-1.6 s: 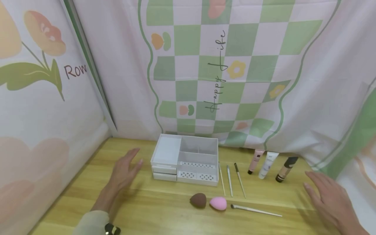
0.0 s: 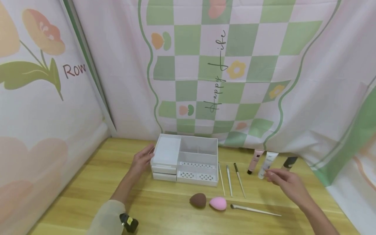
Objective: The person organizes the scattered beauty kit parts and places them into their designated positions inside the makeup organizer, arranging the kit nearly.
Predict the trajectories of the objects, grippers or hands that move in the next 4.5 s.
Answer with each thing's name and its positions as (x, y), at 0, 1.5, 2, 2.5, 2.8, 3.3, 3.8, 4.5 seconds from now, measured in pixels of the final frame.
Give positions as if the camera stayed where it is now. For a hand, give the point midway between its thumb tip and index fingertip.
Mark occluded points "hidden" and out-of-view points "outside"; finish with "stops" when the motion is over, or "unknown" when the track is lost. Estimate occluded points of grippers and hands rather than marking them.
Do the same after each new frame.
right hand: (275, 172) (253, 183) (251, 185) (247, 183) (247, 183) (249, 184) (248, 182) (251, 180)

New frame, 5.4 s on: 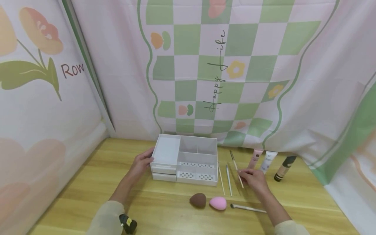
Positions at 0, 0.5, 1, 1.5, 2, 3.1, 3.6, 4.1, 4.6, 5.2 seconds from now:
thin makeup brush with dark bristles: (237, 169) (234, 164) (228, 160) (217, 155) (210, 149) (188, 146) (181, 145) (172, 146) (166, 147) (164, 149)
right hand: (247, 173) (242, 168) (236, 164) (226, 158) (220, 154) (196, 149) (188, 148) (180, 148) (173, 148) (172, 151)

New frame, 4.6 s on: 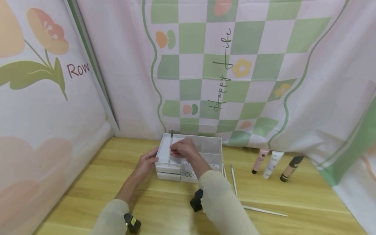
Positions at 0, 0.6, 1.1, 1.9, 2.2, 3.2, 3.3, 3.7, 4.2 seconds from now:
right hand: (178, 148) (176, 150) (178, 152) (178, 152) (177, 149) (186, 147) (189, 147) (197, 144) (215, 144)

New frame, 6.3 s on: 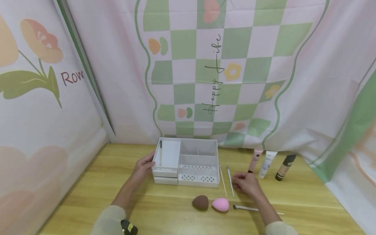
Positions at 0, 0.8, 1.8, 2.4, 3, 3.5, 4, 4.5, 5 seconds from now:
slim white makeup brush: (230, 181) (228, 181) (230, 181) (230, 180) (231, 181) (231, 182) (232, 180) (233, 174) (231, 168)
right hand: (241, 179) (237, 183) (238, 184) (237, 183) (238, 185) (238, 184) (240, 180) (240, 174) (238, 169)

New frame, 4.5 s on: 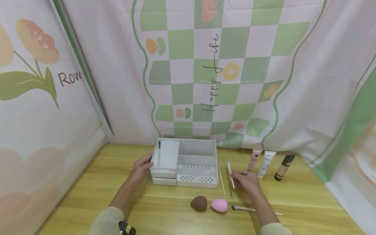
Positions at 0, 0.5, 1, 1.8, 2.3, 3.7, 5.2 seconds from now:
slim white makeup brush: (231, 175) (230, 169) (223, 162) (208, 157) (197, 154) (172, 154) (166, 154)
right hand: (238, 174) (236, 169) (231, 161) (217, 156) (205, 154) (181, 151) (175, 154)

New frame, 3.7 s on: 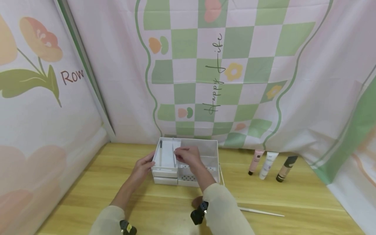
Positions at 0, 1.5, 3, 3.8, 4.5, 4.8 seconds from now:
slim white makeup brush: (174, 154) (168, 154) (164, 155) stops
right hand: (183, 151) (177, 153) (180, 149) (193, 148) (212, 152) (222, 153)

